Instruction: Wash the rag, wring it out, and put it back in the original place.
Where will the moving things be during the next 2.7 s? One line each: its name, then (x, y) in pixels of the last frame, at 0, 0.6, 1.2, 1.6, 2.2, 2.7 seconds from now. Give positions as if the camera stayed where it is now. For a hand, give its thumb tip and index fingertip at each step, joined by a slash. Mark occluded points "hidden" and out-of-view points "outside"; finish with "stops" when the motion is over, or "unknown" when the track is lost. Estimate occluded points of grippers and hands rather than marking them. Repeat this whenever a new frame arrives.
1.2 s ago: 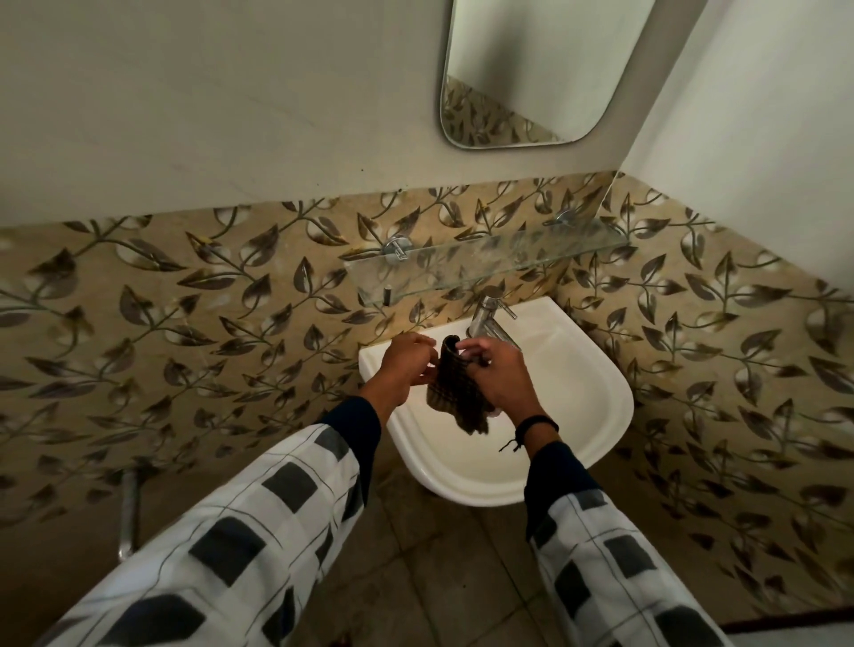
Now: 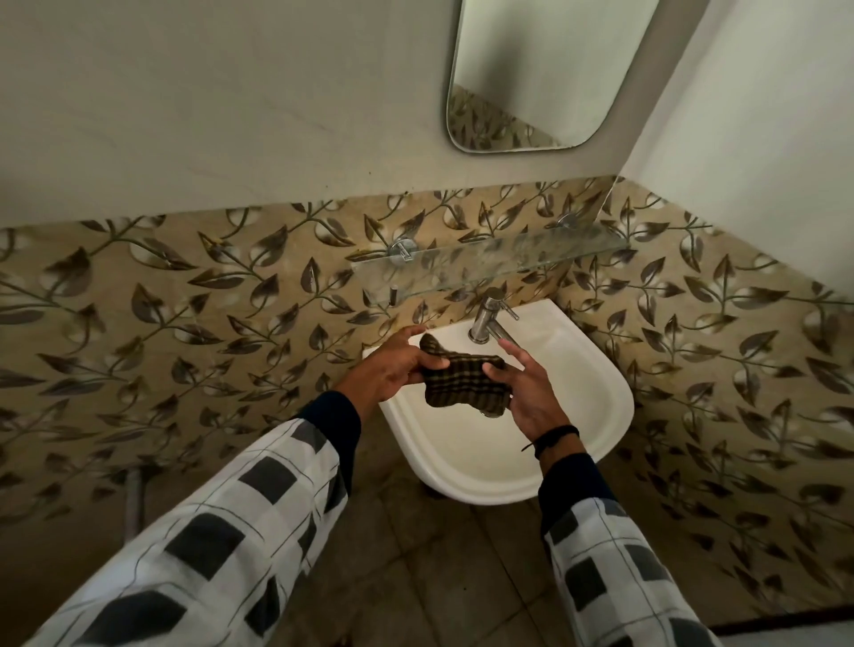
dark checkered rag: (463, 380) (465, 370) (468, 351) (462, 314) (413, 256) (416, 261)
left hand: (449, 368)/(435, 331) (435, 365)/(439, 350) (444, 323)/(444, 329) (448, 324)/(431, 290) (388, 262)/(383, 252) (402, 272)/(394, 266)
right hand: (483, 367)/(495, 341) (479, 369)/(481, 334) (490, 330)/(488, 331) (480, 302)/(490, 284) (426, 255)/(439, 237) (439, 249)/(435, 247)

